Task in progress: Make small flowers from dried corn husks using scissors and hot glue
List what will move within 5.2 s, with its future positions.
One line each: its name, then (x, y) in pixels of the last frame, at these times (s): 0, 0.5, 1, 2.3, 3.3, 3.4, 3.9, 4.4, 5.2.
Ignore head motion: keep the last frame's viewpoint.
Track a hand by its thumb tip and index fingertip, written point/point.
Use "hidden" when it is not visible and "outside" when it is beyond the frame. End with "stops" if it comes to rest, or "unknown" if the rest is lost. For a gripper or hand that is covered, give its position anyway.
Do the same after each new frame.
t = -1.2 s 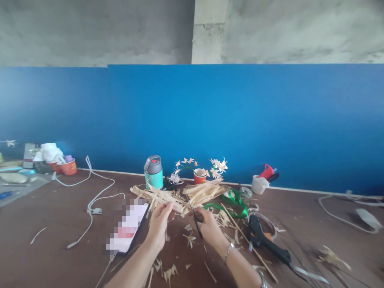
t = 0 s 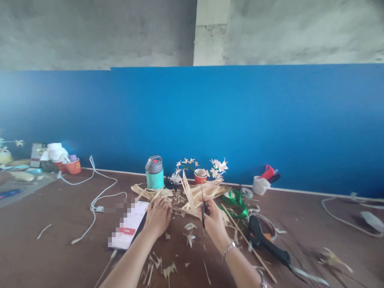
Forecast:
black-handled scissors: (203, 208) (203, 208) (201, 210) (205, 207) (202, 213) (201, 214) (192, 222) stops
long dried corn husk: (190, 196) (190, 196) (190, 200) (194, 198) (182, 201) (180, 201) (167, 195) (169, 197) (169, 196)
left hand: (170, 208)/(172, 205) (170, 209)/(171, 203) (171, 209)/(172, 203) (168, 201)/(170, 194) (186, 212)/(188, 212) (185, 213)/(186, 214) (172, 200)/(173, 198) (175, 202)/(176, 201) (176, 203)/(176, 202)
right hand: (199, 209)/(198, 203) (199, 211)/(199, 204) (200, 214)/(198, 208) (204, 212)/(201, 207) (193, 216)/(195, 208) (192, 216)/(195, 209) (184, 228)/(185, 222) (183, 231)/(184, 225) (182, 229)/(185, 226)

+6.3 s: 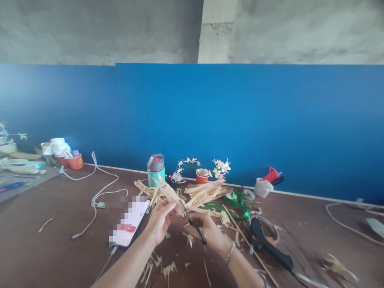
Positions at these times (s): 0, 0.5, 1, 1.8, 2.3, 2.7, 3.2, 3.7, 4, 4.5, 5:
long dried corn husk: (171, 195) (172, 195) (173, 194) (175, 193) (177, 193) (178, 192) (179, 192) (180, 192) (180, 192) stops
left hand: (178, 202)/(176, 202) (178, 203)/(177, 201) (178, 203)/(177, 205) (179, 203)/(177, 207) (181, 210)/(178, 200) (181, 209)/(178, 198) (181, 210)/(175, 192) (181, 211)/(176, 192) (180, 211)/(176, 193) (181, 213)/(177, 193) (182, 214)/(178, 194)

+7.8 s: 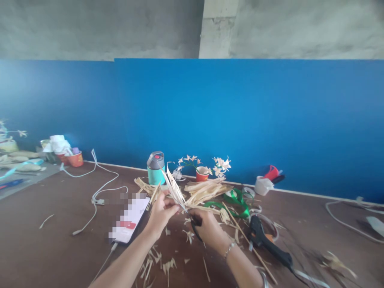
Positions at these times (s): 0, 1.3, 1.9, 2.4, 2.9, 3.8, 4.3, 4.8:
long dried corn husk: (175, 190) (175, 192) (174, 192) (174, 193) (175, 194) (167, 181) (173, 181) (177, 182)
left hand: (180, 205)/(173, 192) (183, 205)/(180, 202) (182, 205)/(180, 208) (184, 207)/(180, 211) (185, 208)/(182, 212) (173, 197)/(171, 195) (174, 198)/(173, 197) (176, 201)/(175, 200)

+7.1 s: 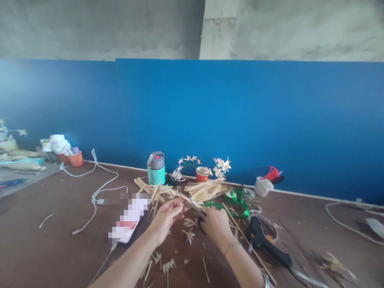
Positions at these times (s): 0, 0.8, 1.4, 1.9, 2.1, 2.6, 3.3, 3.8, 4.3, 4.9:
long dried corn husk: (190, 201) (210, 195) stops
small corn husk piece: (179, 205) (174, 199) (179, 201) (185, 207) (185, 206) (186, 209) (188, 206) (185, 204) stops
thin wooden stick: (249, 243) (249, 243) (249, 243) (249, 243) (249, 243) (249, 243) (249, 243) (234, 220) (225, 209) (216, 225)
left hand: (183, 206)/(182, 208) (176, 200)/(174, 199) (181, 205)/(180, 200) (182, 208)/(182, 204) (182, 206)/(182, 201) (190, 216)/(189, 205) (184, 215)/(188, 217) (183, 208)/(183, 212) (183, 205)/(183, 209) (182, 203)/(182, 207)
right hand: (203, 219)/(201, 219) (208, 215)/(206, 210) (206, 217)/(209, 210) (204, 218)/(208, 218) (205, 214)/(204, 213) (193, 216)/(187, 215) (195, 214)/(192, 216) (233, 213)/(231, 215) (222, 199)/(218, 197) (195, 207)/(191, 211)

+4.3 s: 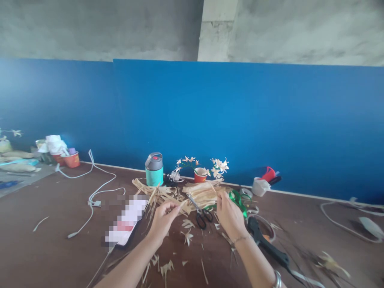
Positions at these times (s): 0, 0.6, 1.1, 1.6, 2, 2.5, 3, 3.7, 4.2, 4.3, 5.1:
small corn husk piece: (182, 205) (181, 205) (183, 206) (181, 206) (182, 206) (180, 207) (181, 206) (180, 210) (185, 211) stops
thin wooden stick: (223, 210) (214, 225) (213, 224) (215, 227) (214, 225) (216, 230) (227, 230) (215, 226) (197, 215) (192, 213) (194, 212)
left hand: (181, 206)/(181, 210) (180, 204)/(180, 208) (181, 208)/(182, 213) (182, 210)/(179, 218) (181, 207)/(181, 210) (181, 209)/(180, 214) (182, 208)/(182, 214) (176, 215)/(179, 216) (185, 215)/(189, 211) (187, 215)/(189, 211) (187, 212)/(187, 217)
right hand: (220, 199)/(216, 197) (193, 208)/(189, 212) (186, 212)/(180, 207) (196, 219)/(184, 203) (188, 212)/(184, 202) (192, 222)/(177, 204) (206, 209)/(199, 195) (199, 222)/(197, 224) (192, 218)/(192, 224) (191, 215)/(191, 220) (190, 215)/(190, 218)

